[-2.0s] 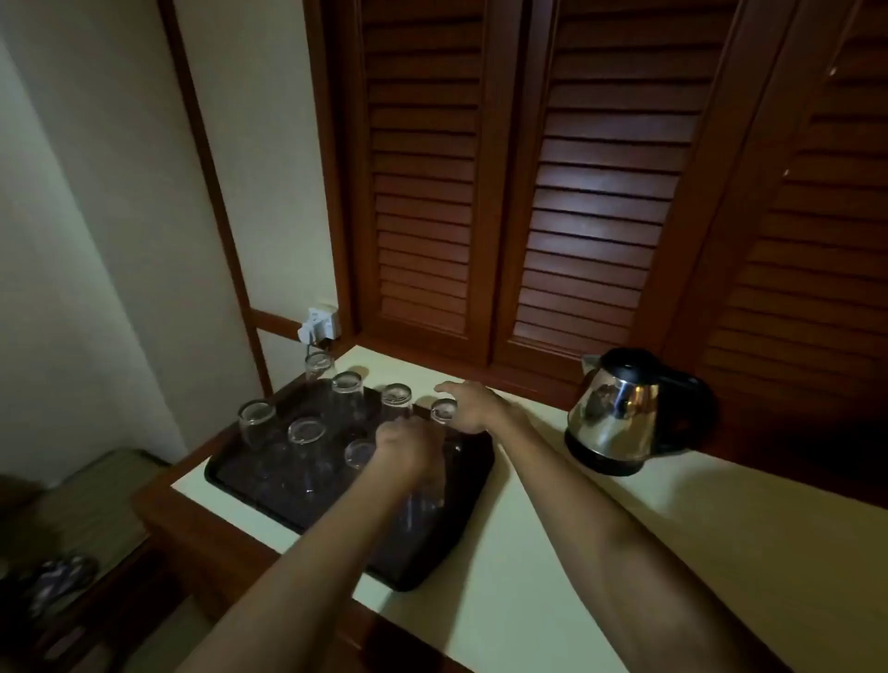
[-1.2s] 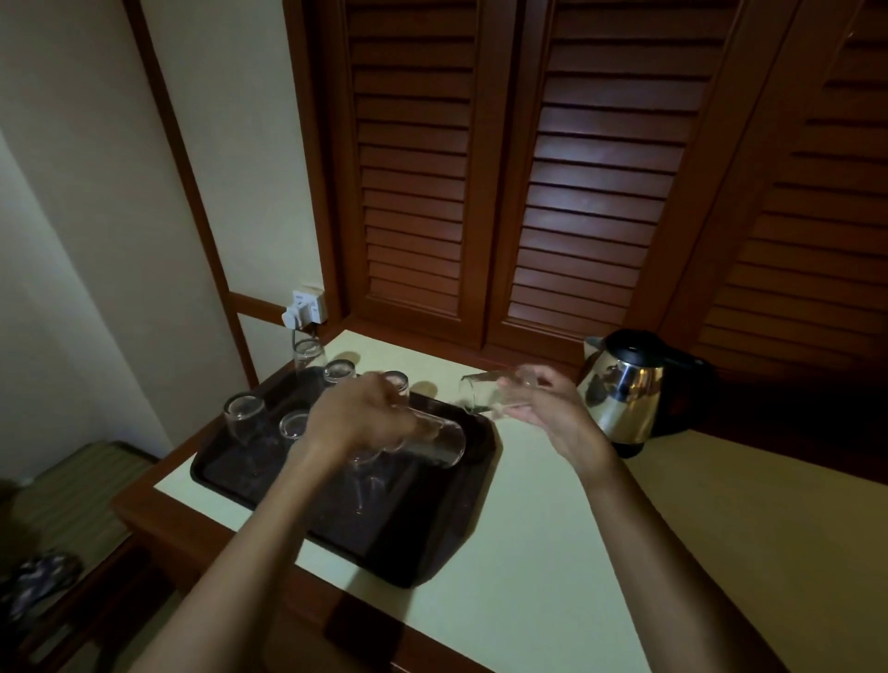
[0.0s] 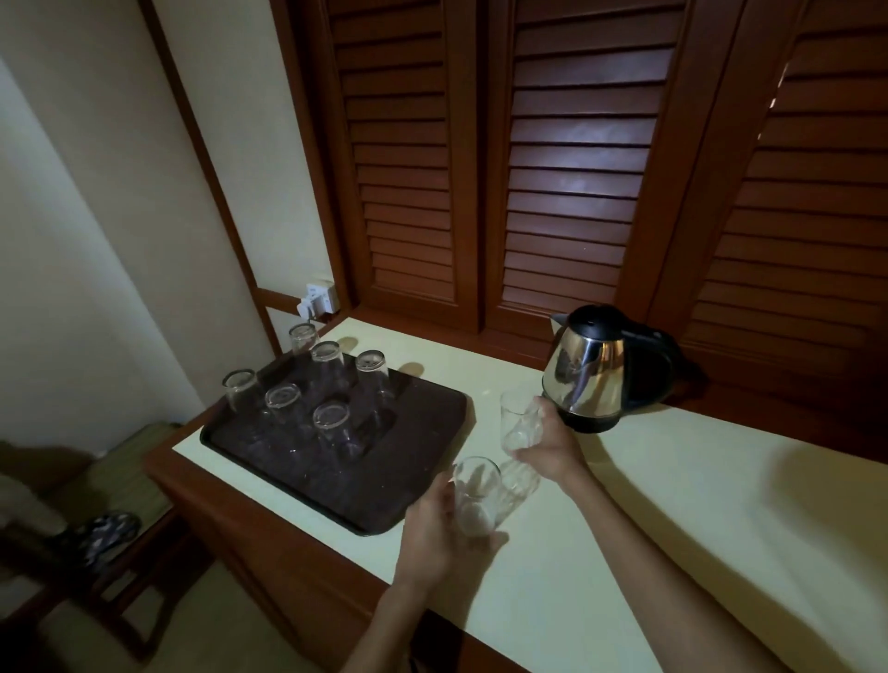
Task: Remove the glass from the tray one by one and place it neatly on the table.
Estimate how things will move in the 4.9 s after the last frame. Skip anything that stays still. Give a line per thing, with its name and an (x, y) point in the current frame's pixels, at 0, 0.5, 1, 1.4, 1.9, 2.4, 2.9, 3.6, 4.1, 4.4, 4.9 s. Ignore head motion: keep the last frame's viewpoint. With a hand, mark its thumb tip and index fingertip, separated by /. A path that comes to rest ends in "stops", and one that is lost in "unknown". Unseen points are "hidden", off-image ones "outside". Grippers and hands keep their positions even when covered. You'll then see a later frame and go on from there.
clear drinking glass: (337, 433) (335, 430) (337, 432) (353, 400) (380, 409) (568, 534) (585, 537) (578, 549) stops
clear drinking glass: (375, 379) (375, 379) (374, 371) (388, 352) (471, 340) (586, 444) (599, 452) stops
clear drinking glass: (289, 415) (289, 415) (289, 415) (289, 415) (289, 415) (289, 415) (289, 415) (289, 415) (295, 417) (294, 409) (301, 352)
clear drinking glass: (330, 368) (330, 368) (330, 368) (330, 368) (330, 368) (330, 368) (330, 368) (330, 368) (327, 367) (332, 367) (380, 299)
left hand: (506, 533)/(472, 475) (359, 430)/(336, 381) (333, 420)/(325, 407) (347, 388)/(344, 397) (392, 425)/(394, 398) (601, 585)/(561, 524) (625, 586)/(572, 529) (310, 405)/(290, 377) (291, 397)/(278, 390) (290, 386)/(273, 375) (279, 362)/(302, 369)
right hand: (515, 458)/(533, 406) (379, 388)/(381, 358) (358, 378)/(366, 352) (384, 339)/(405, 336) (466, 353)/(459, 341) (568, 475)/(586, 432) (592, 490)/(605, 429) (352, 371)/(351, 344) (303, 372)/(318, 343) (320, 356)/(325, 348) (387, 294)/(390, 316)

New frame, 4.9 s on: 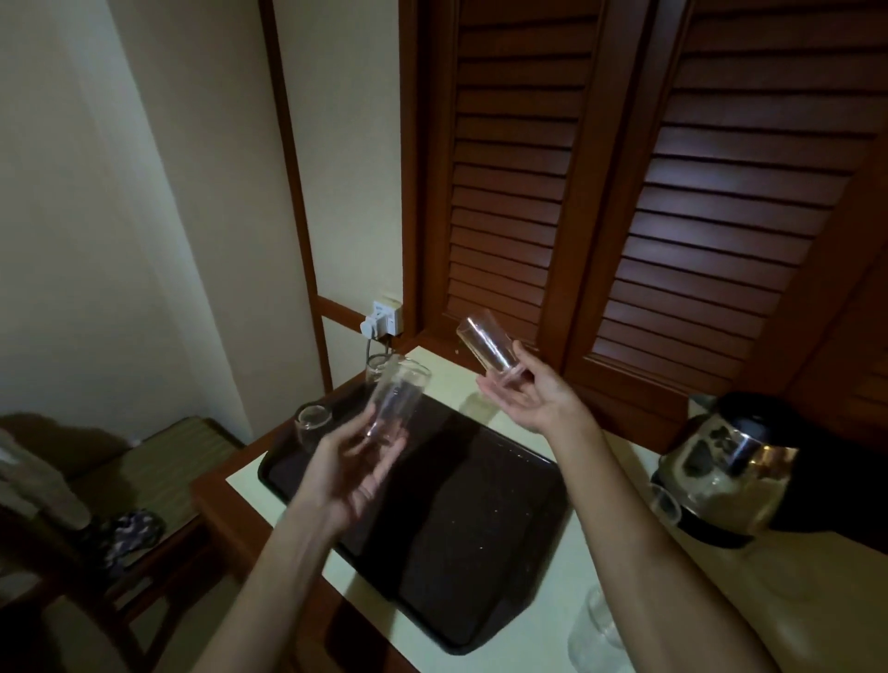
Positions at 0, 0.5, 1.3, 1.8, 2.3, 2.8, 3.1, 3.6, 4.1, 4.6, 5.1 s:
clear drinking glass: (395, 398) (544, 463) outside outside stops
clear drinking glass: (491, 347) (705, 425) outside stops
clear drinking glass: (316, 433) (316, 433) (316, 433) (316, 433) (316, 433) (321, 434) (328, 434) (327, 373) (438, 391) outside outside
clear drinking glass: (382, 372) (382, 372) (382, 372) (382, 372) (382, 372) (378, 370) (379, 376) (401, 352) (562, 373) outside outside
left hand: (381, 415)/(398, 422) (630, 547)/(590, 489) outside outside (435, 455)/(434, 432) (320, 421)/(312, 405) (324, 423)/(317, 408) (305, 370)/(311, 382) (466, 435)/(458, 424) outside outside
right hand: (505, 345)/(496, 367) (684, 460)/(684, 412) outside outside (471, 423)/(466, 399) (357, 390)/(368, 345) (367, 381)/(368, 358) (404, 347)/(424, 337) (551, 402)/(555, 383) outside outside

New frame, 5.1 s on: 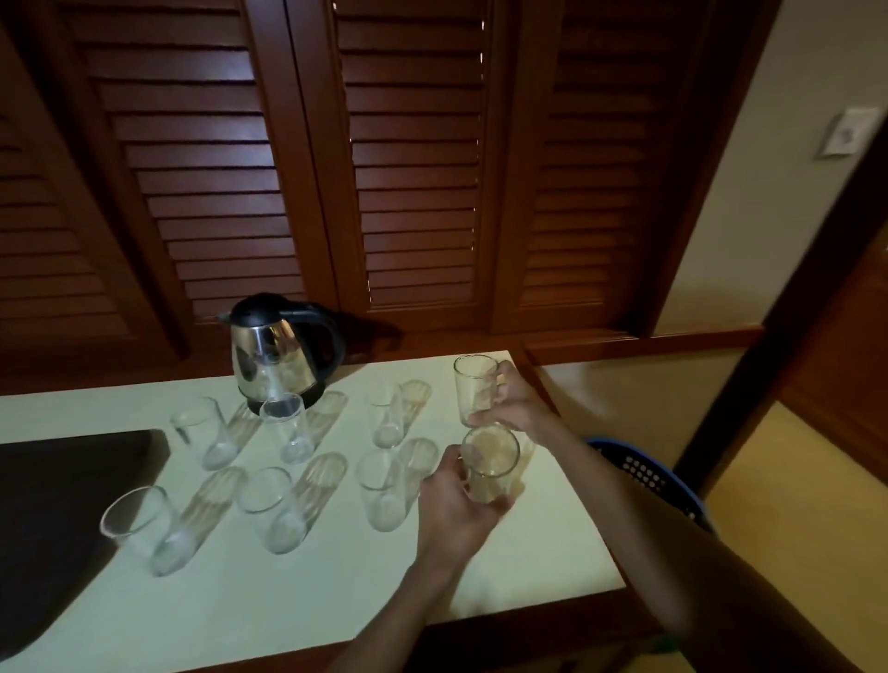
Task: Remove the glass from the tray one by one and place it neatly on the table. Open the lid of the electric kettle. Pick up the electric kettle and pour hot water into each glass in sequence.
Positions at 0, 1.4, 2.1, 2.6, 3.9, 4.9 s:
clear drinking glass: (148, 530) (148, 530) (148, 530) (148, 530) (154, 526) (216, 541)
clear drinking glass: (490, 465) hidden hidden hidden hidden (344, 568)
steel electric kettle with black lid and handle: (273, 354) (273, 354) (274, 354) (259, 304) (307, 560) (293, 602)
left hand: (519, 499)/(483, 464) (244, 300)/(249, 304) (247, 312)/(256, 300) (220, 245)/(240, 209) (114, 570)/(66, 514) (196, 596)/(165, 523)
right hand: (476, 432)/(492, 390) (296, 317)/(306, 335) (288, 318)/(292, 318) (272, 252)/(280, 253) (314, 544)/(336, 513) (252, 614)/(331, 543)

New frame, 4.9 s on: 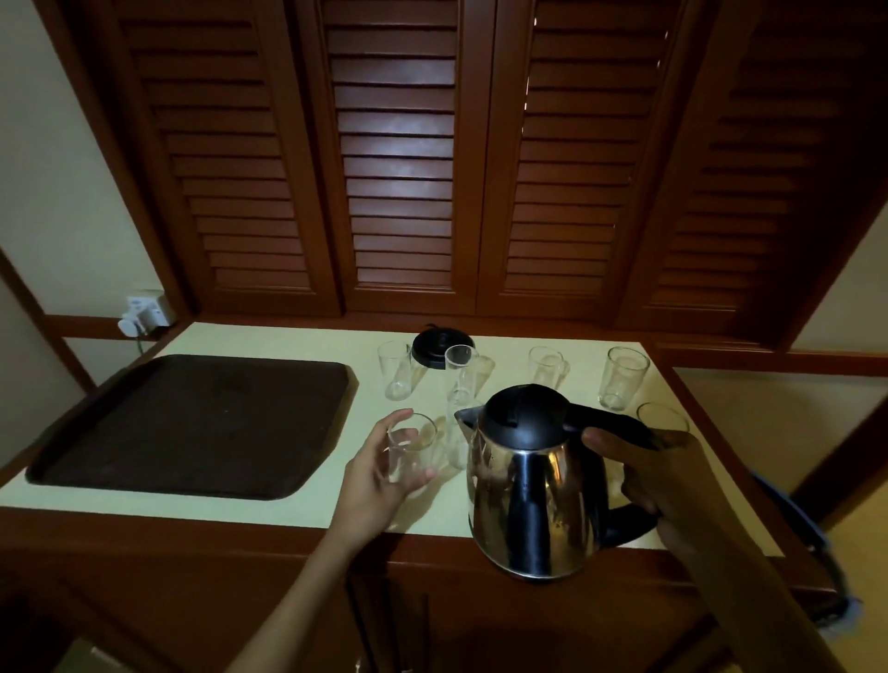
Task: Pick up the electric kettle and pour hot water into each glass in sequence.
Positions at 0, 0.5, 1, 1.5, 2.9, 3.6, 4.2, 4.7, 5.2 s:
clear drinking glass: (412, 450) (428, 473) (426, 476) (424, 474) (420, 472) (416, 472) (415, 473) (415, 473) (414, 465)
left hand: (434, 473)/(411, 416) (442, 501)/(430, 437) (444, 499)/(428, 435) (442, 500)/(425, 436) (442, 500)/(426, 435) (439, 500)/(422, 436) stops
right hand: (589, 441)/(585, 432) (558, 448)/(606, 474) (549, 441)/(595, 456) (537, 436)/(569, 446) (538, 423)/(556, 430) (535, 421)/(545, 419) (532, 422)/(543, 422) (535, 421)/(545, 419) (554, 434)/(570, 440)

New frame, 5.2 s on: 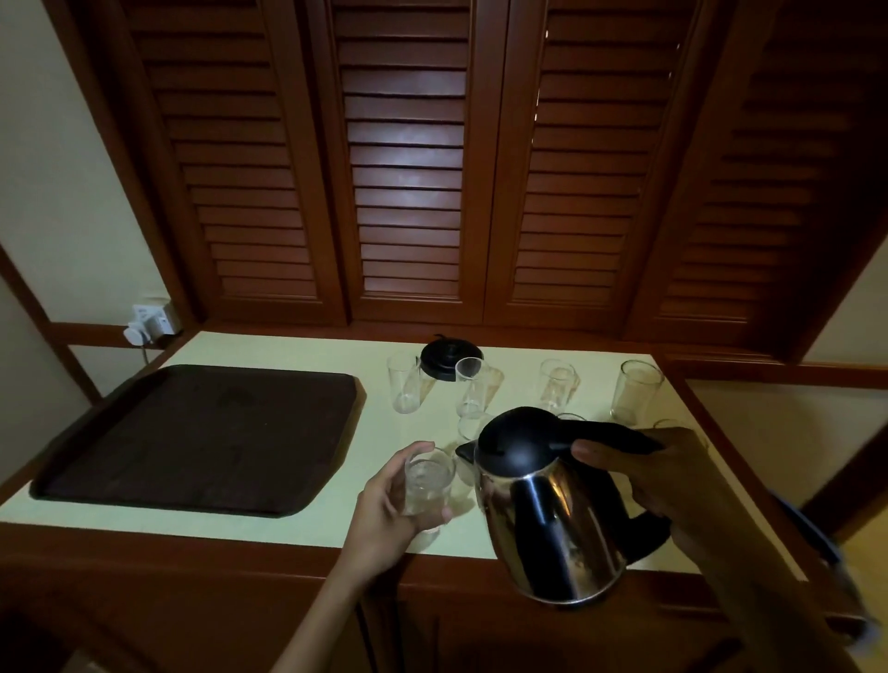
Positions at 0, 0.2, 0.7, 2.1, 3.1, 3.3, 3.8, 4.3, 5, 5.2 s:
clear drinking glass: (427, 484) (419, 470) (407, 445) (425, 445) stops
clear drinking glass: (469, 447) (469, 447) (469, 447) (551, 467) (604, 509) (604, 510) stops
steel electric kettle with black lid and handle: (545, 504) (551, 495) (616, 495) (753, 517) (776, 533) (775, 530) (766, 530) (781, 533) (787, 538) (775, 536)
left hand: (449, 519)/(433, 454) (440, 500)/(423, 443) (429, 462)/(407, 413) (553, 489)/(522, 439) (602, 535)/(566, 474) (603, 536)/(568, 473) (605, 536)/(568, 471) (602, 539)/(568, 474) (603, 544)/(570, 480) (600, 547)/(572, 482)
right hand: (576, 457)/(593, 463) (597, 460)/(621, 480) (666, 462)/(704, 498) (784, 471)/(816, 478) (813, 484)/(781, 477) (807, 482)/(779, 477) (778, 469)/(766, 470) (819, 470)/(755, 455) (832, 478)/(761, 457) (802, 474)/(753, 455)

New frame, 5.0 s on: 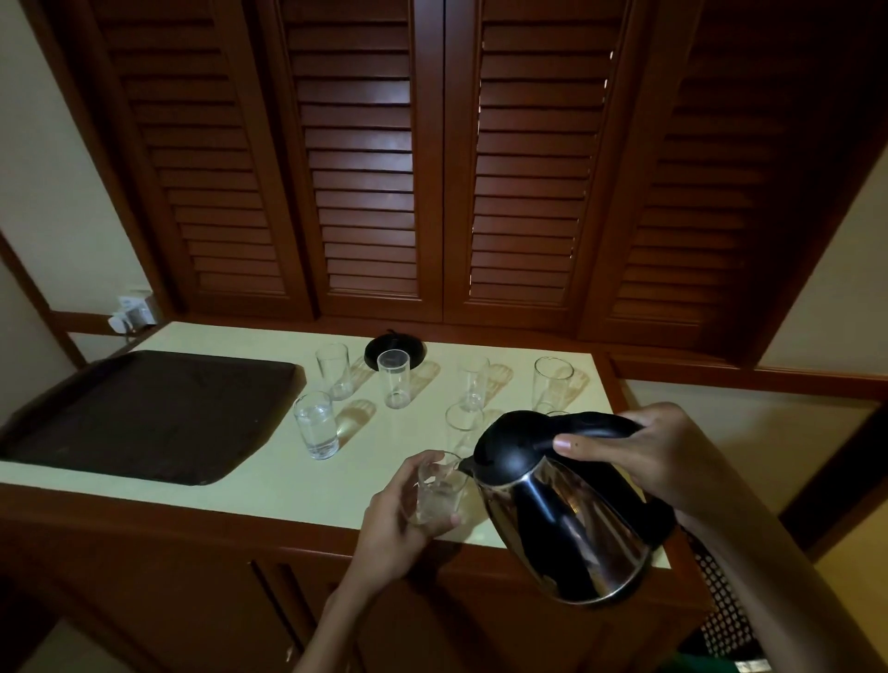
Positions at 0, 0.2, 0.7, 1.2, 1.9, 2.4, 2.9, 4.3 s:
clear drinking glass: (438, 488) (439, 490) (438, 493) (437, 493) (440, 490) (406, 440) (396, 434) (402, 433)
steel electric kettle with black lid and handle: (554, 506) (553, 507) (552, 512) (550, 512) (548, 508) (549, 485) (552, 488) (597, 500)
left hand: (457, 519)/(438, 460) (455, 521)/(439, 462) (453, 525)/(440, 465) (454, 524)/(438, 463) (456, 520)/(441, 462) (425, 462)/(403, 415) (417, 448)/(390, 406) (498, 448)/(460, 412)
right hand: (573, 450)/(568, 438) (563, 449)/(567, 438) (562, 462)/(578, 465) (554, 468)/(586, 470) (576, 453)/(596, 475) (594, 441)/(623, 470) (592, 441)/(620, 472) (636, 452)/(642, 466)

